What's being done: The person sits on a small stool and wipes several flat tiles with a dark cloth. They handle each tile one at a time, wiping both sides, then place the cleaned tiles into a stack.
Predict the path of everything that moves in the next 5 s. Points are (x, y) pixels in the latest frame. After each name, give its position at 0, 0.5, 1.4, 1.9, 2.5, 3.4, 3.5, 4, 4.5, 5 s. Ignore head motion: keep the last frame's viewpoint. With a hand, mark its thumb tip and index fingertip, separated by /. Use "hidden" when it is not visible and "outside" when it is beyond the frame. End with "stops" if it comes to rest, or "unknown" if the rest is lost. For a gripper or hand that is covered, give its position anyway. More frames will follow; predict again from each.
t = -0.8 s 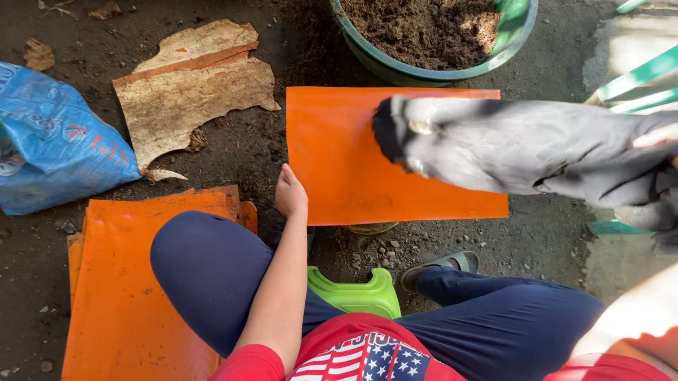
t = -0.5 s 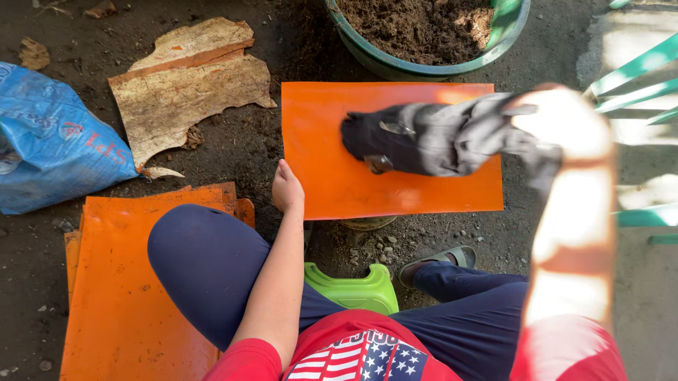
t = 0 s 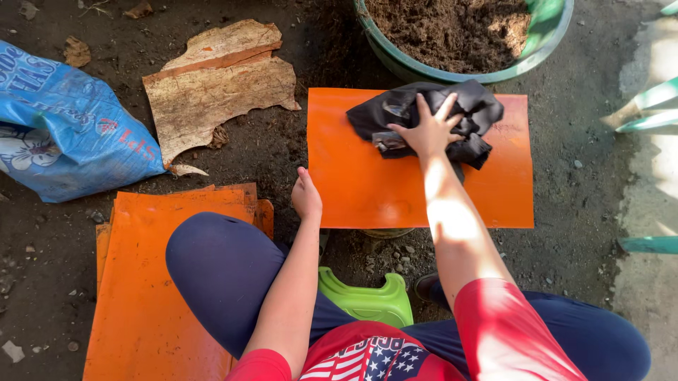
dark cloth: (429, 122) (345, 158) (414, 157) (294, 123) (279, 134) (308, 140) (312, 142) (385, 145) (437, 120) (410, 140)
flat orange tile: (420, 161) (416, 160) (420, 160) (407, 153) (588, 198) outside outside outside stops
left hand: (301, 166)/(317, 175) (284, 164)/(306, 176) (408, 176)/(410, 157) (277, 113)/(297, 98) (259, 108)/(286, 96) (292, 115)/(319, 107) (294, 117)/(323, 110) (383, 152)/(387, 131) (124, 132)/(96, 98) outside
right hand: (386, 128)/(417, 93) (330, 202)/(321, 187) (437, 191)/(448, 169) (462, 202)/(449, 192) (670, 270)/(661, 257) outside outside (517, 241)/(557, 204) (450, 127)/(475, 106) (413, 171)/(410, 155)

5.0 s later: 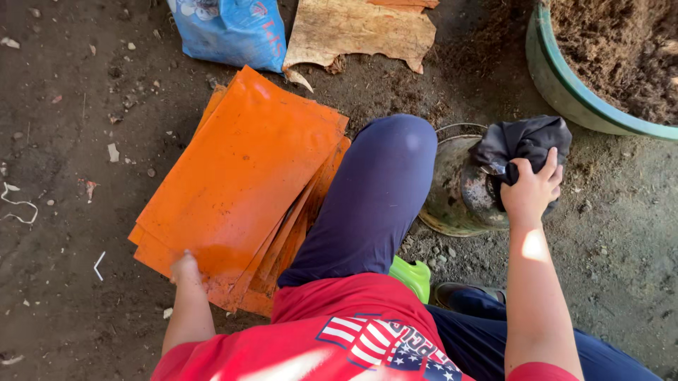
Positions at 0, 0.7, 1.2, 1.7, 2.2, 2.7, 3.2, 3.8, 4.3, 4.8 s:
dark cloth: (521, 151) (532, 148) (531, 150) (524, 151) (521, 151) (549, 157) outside outside outside (569, 213)
flat orange tile: (242, 180) (245, 174) (252, 165) (248, 168) (237, 176) (221, 135) outside (509, 157) (498, 133) (508, 145)
left hand: (187, 244)/(176, 260) (206, 249)/(184, 257) (224, 235)/(208, 249) (341, 130)/(344, 131) (318, 108)/(328, 110) (280, 88)/(282, 80) (448, 43)/(463, 27) (513, 250)/(523, 236) (504, 256)/(499, 262) (451, 72)/(451, 58)
right hand: (505, 183)/(512, 165) (506, 182)/(516, 167) (501, 181)/(515, 167) (497, 180)/(511, 161) (485, 174)/(508, 162) (560, 180)/(567, 169) outside outside outside (576, 221)/(612, 220)

